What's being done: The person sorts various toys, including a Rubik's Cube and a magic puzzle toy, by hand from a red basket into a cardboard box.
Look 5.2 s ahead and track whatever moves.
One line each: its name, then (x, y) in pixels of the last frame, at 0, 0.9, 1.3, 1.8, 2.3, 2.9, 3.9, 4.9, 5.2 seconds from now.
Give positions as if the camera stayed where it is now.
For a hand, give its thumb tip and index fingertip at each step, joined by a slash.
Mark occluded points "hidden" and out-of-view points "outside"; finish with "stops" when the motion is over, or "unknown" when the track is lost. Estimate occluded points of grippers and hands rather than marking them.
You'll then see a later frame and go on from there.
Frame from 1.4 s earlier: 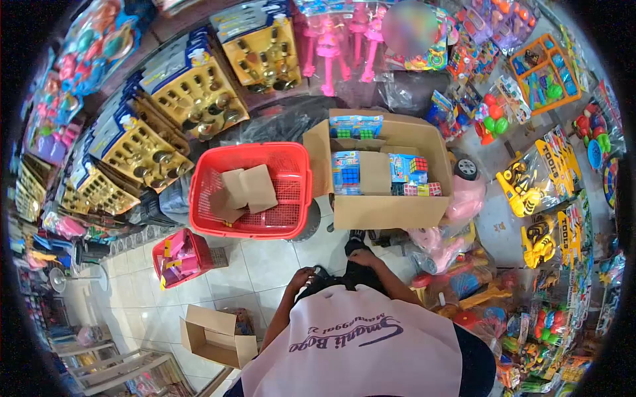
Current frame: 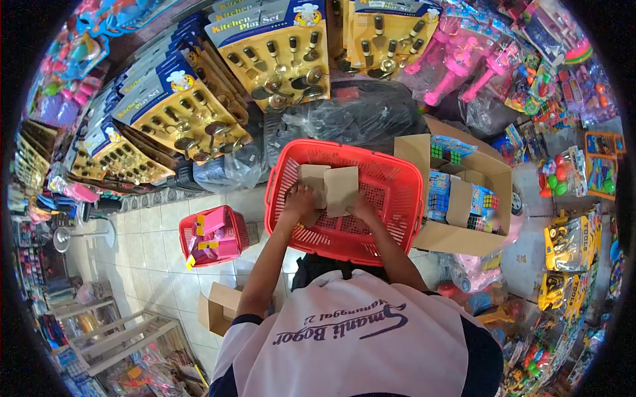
blue puzzle cube pack, orange and green faces: hidden (301, 188) (286, 184) (301, 199) (299, 202) (257, 173) (341, 199) (458, 218) (466, 191)
blue puzzle cube pack, green and red faces: hidden (282, 227) (282, 227) (282, 227) (290, 222) (296, 218) (404, 215) (481, 236) (491, 221)
folded brown cardboard piece: (329, 189) (293, 217) (311, 202) (326, 210) (291, 190) (262, 158) (382, 196) (495, 211) (502, 182)
left hand: (313, 206)/(311, 189) (291, 189)/(293, 187) (277, 181)/(281, 179) (296, 197)/(300, 196) (298, 193)/(302, 192) (245, 162)/(251, 162) (338, 179)/(343, 172) (459, 202)/(458, 196) (466, 176)/(465, 171)
right hand: (345, 207)/(356, 194) (338, 186)/(335, 190) (329, 194)/(334, 192) (345, 188)/(346, 181) (324, 170)/(325, 171) (287, 219)/(292, 205) (424, 217)/(427, 203) (495, 240)/(507, 225) (505, 225)/(521, 214)

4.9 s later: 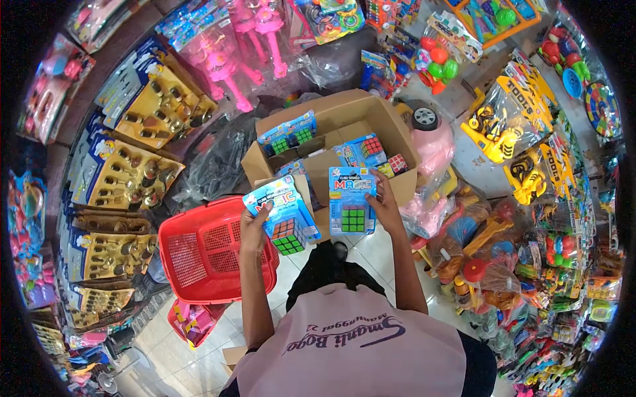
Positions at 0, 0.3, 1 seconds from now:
blue puzzle cube pack, orange and green faces: (282, 216) (275, 185) (273, 161)
blue puzzle cube pack, green and red faces: (352, 201) (356, 178) (351, 121)
folded brown cardboard piece: (299, 189) (289, 152) (283, 128)
left hand: (268, 204)/(269, 196) (263, 172)/(263, 167) (258, 152)/(258, 148)
right hand: (367, 197)/(373, 171) (371, 173)/(390, 143) (362, 117)/(361, 113)

